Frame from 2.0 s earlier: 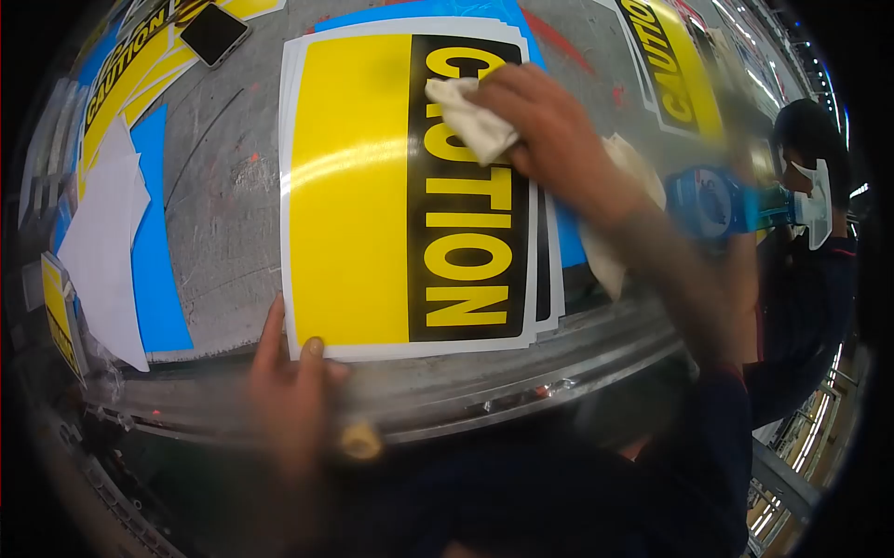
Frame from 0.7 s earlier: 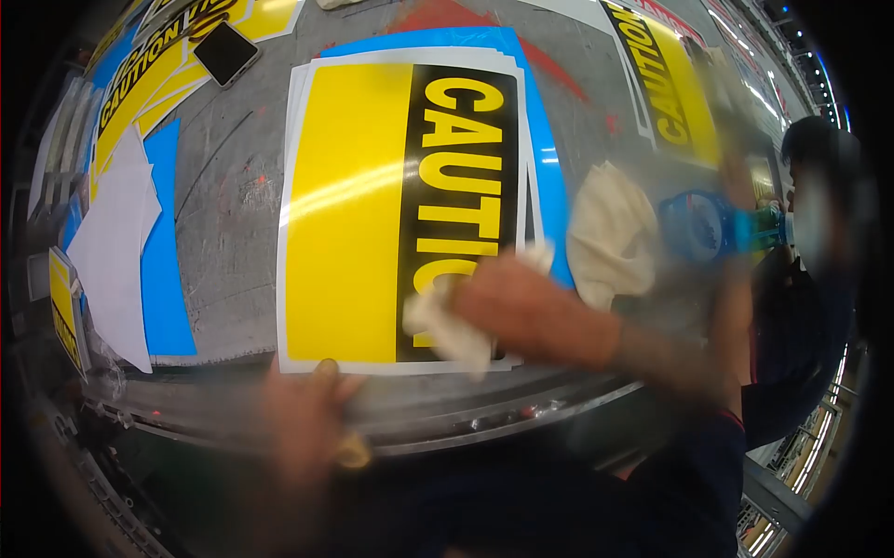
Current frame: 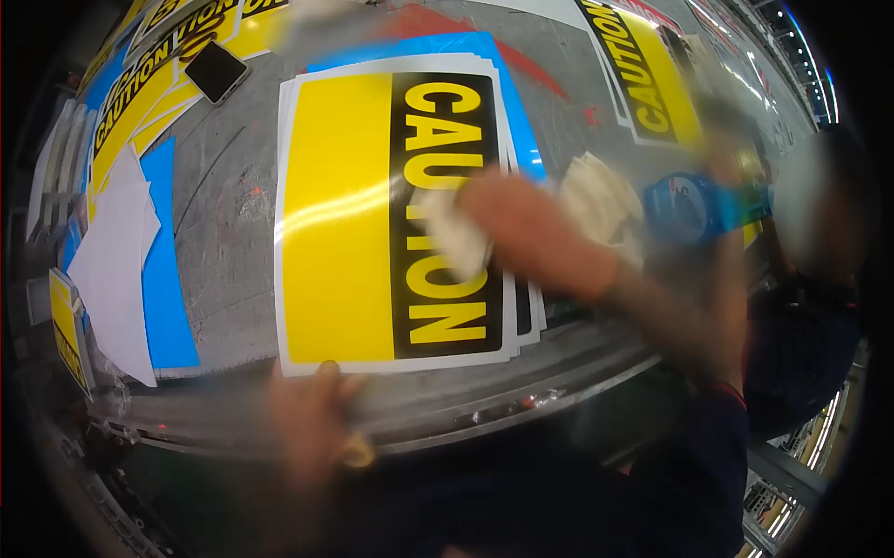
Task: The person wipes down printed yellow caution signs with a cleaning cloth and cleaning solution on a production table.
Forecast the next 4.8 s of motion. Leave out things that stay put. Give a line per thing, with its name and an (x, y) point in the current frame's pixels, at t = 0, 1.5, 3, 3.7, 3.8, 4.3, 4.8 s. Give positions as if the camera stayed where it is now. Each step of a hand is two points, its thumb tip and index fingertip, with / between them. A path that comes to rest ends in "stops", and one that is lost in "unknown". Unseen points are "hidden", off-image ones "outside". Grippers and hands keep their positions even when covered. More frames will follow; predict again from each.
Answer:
white cleaning cloth: (454, 227) (380, 114) (412, 231) (304, 319) (303, 300) (336, 13) (438, 24)
yellow caution sign: (391, 219) (391, 211) (380, 220) (371, 207) (375, 201) (369, 206) (386, 214)
left hand: (331, 363)/(315, 339) (336, 367)/(322, 345) (299, 353)/(320, 320) (286, 359)/(319, 325) (317, 355)/(323, 325) (315, 357)/(321, 333) (315, 359)/(317, 341)
right hand: (480, 234)/(463, 216) (402, 121)/(378, 103) (426, 245)/(397, 214) (330, 325)/(287, 301) (326, 298)/(287, 278) (354, 25)/(338, 7) (450, 31)/(441, 7)

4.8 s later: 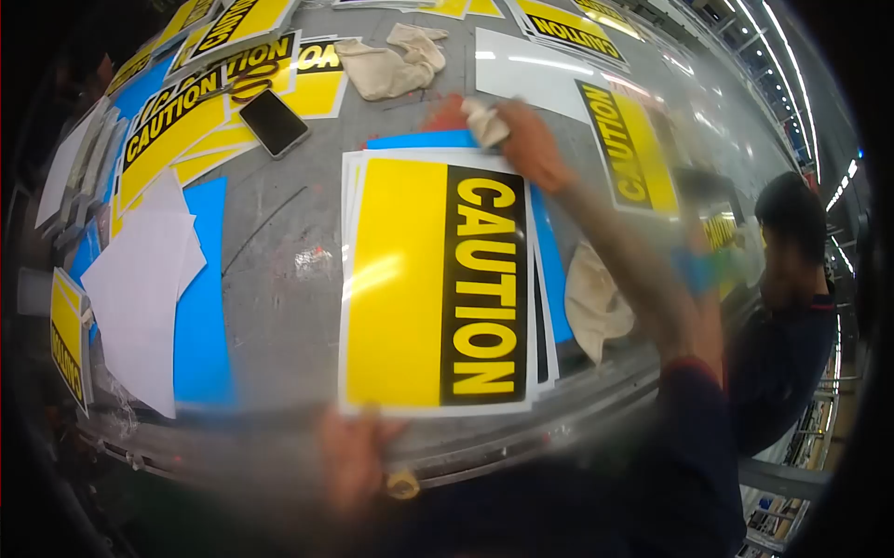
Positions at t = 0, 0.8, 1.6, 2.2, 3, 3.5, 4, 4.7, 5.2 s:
white cleaning cloth: (483, 123) (457, 402) (607, 217) (366, 367) (555, 122) (604, 214) (486, 207) (348, 311) (339, 311)
yellow caution sign: (437, 283) (429, 279) (418, 270) (410, 258) (266, 261) (207, 285) stops
left hand: (373, 402)/(369, 387) (376, 399)/(369, 384) (373, 408)/(360, 376) (373, 384)/(358, 359) (232, 406)/(217, 377) (206, 420)/(214, 431) (364, 411)/(344, 387) (368, 394)/(355, 366) (366, 395)/(358, 372)
right hand: (493, 130)/(487, 107) (477, 384)/(457, 372) (601, 230)/(578, 217) (410, 365)/(373, 360) (562, 130)/(558, 117) (602, 220)/(600, 197) (491, 221)/(481, 199) (389, 323)/(364, 313) (379, 307)/(359, 297)

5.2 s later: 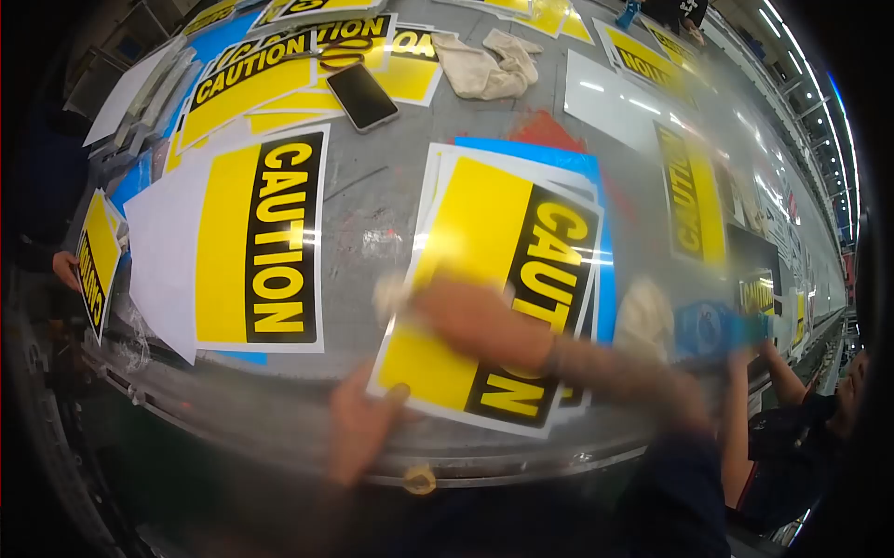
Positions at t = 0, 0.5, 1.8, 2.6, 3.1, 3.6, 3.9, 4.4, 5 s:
white cleaning cloth: (397, 296) (386, 388) (503, 222) (540, 155) (563, 181) (503, 293) (457, 296) (631, 152) (644, 250)
yellow caution sign: (489, 290) (488, 290) (448, 265) (468, 279) (467, 279) (473, 277) (474, 274) (331, 237) (267, 238)
left hand: (408, 385)/(403, 360) (402, 405)/(396, 374) (373, 372)/(361, 348) (379, 383)/(354, 347) (378, 386)/(354, 351) (384, 380)/(352, 340) (387, 380)/(355, 339) (245, 379)/(215, 327) (244, 367)/(228, 355)
right hand: (437, 300)/(420, 286) (416, 412)/(389, 394) (524, 253)/(506, 219) (549, 181)/(538, 155) (570, 208)/(565, 185) (522, 318)/(516, 300) (491, 310)/(473, 294) (619, 143)/(620, 127) (639, 274)/(645, 256)

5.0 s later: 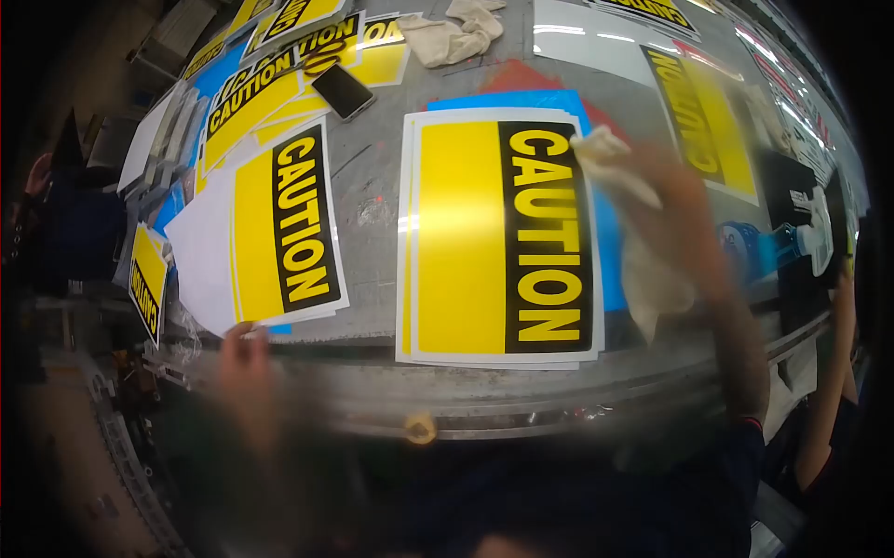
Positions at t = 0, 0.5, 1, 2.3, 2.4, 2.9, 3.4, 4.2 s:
white cleaning cloth: (608, 160) (582, 251) (598, 252) (398, 301) (429, 192) (419, 223) (454, 240) (517, 221)
yellow caution sign: (503, 237) (488, 239) (468, 244) (486, 221) (476, 231) (485, 219) (491, 222) (491, 227)
left hand: (262, 332)/(251, 324) (423, 359)/(403, 322) (416, 377)/(398, 337) (410, 334)/(406, 309) stops
right hand: (610, 188)/(611, 167) (583, 252)/(579, 239) (604, 248)/(598, 236) (424, 318)/(409, 302) (442, 203)/(429, 187) (455, 193)/(437, 187) (484, 238)/(464, 217) (534, 257)/(517, 247)

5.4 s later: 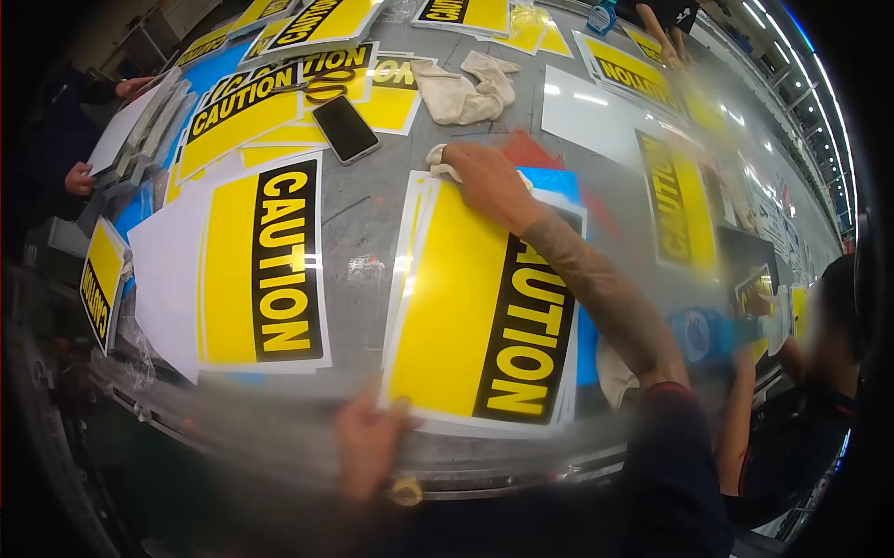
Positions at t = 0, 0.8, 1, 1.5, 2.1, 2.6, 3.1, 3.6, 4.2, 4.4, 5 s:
white cleaning cloth: (444, 162) (507, 290) (609, 200) (593, 238) (609, 217) (565, 277) (571, 324) (580, 330) (619, 308) (623, 284) (661, 268)
yellow caution sign: (482, 304) (502, 314) (507, 311) (501, 312) (430, 333) (500, 266) (529, 257) (542, 280) (516, 298) (525, 319) (251, 277)
left hand: (409, 402)/(393, 371) (400, 403)/(379, 374) (400, 399)/(376, 366) (412, 406)/(380, 364) (396, 398)/(355, 345) (408, 424)/(390, 397) (335, 542)/(343, 398) (317, 519)/(364, 441) (414, 426)/(405, 367) (408, 415)/(400, 361) (209, 377)/(202, 339)
right hand: (457, 175)/(446, 164) (529, 309)/(520, 296) (600, 224)/(598, 192) (581, 269)/(581, 246) (596, 219)/(601, 201) (562, 231)/(544, 219) (575, 265)/(540, 247) (584, 272)/(551, 247) (597, 299)/(592, 291) (617, 275)/(617, 268) (660, 267)/(664, 258)

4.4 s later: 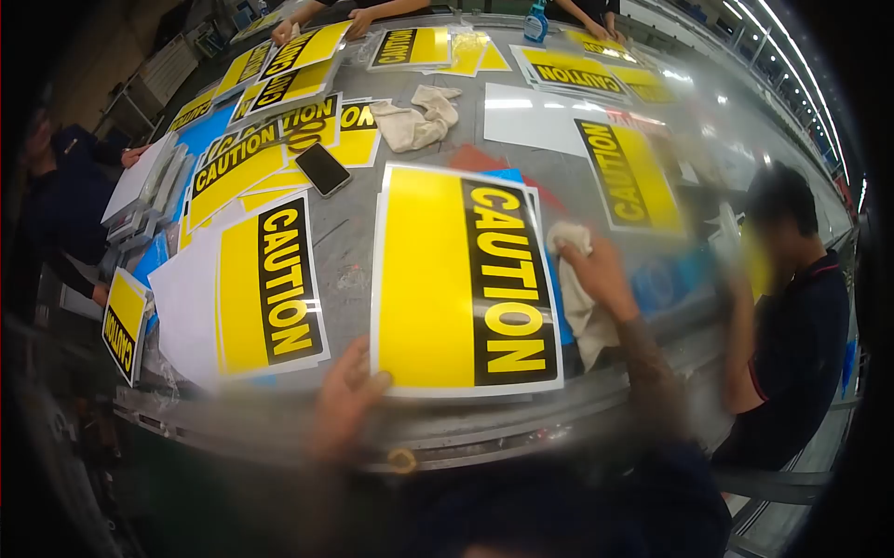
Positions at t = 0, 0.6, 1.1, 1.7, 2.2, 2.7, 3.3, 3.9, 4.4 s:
white cleaning cloth: (570, 248) (600, 225) (522, 261) (492, 285) (494, 286) (487, 283) (496, 284) (538, 242) (500, 272)
yellow caution sign: (465, 279) (259, 289) (246, 304) (247, 307) (185, 291) (418, 117) (493, 126) stops
left hand: (386, 375)/(379, 335) (228, 376)/(221, 349) (339, 374)/(322, 346) (244, 371)/(195, 347) (179, 374)/(159, 361) (345, 164)/(313, 145) (388, 213)/(361, 171) (357, 369)/(354, 348) (385, 368)/(360, 335)
right hand: (560, 241)/(563, 237) (595, 223)/(603, 217) (527, 274)/(519, 253) (499, 294)/(491, 276) (505, 298)/(493, 277) (499, 303)/(492, 274) (503, 302)/(499, 275) (536, 243)/(532, 238) (499, 273)/(504, 257)

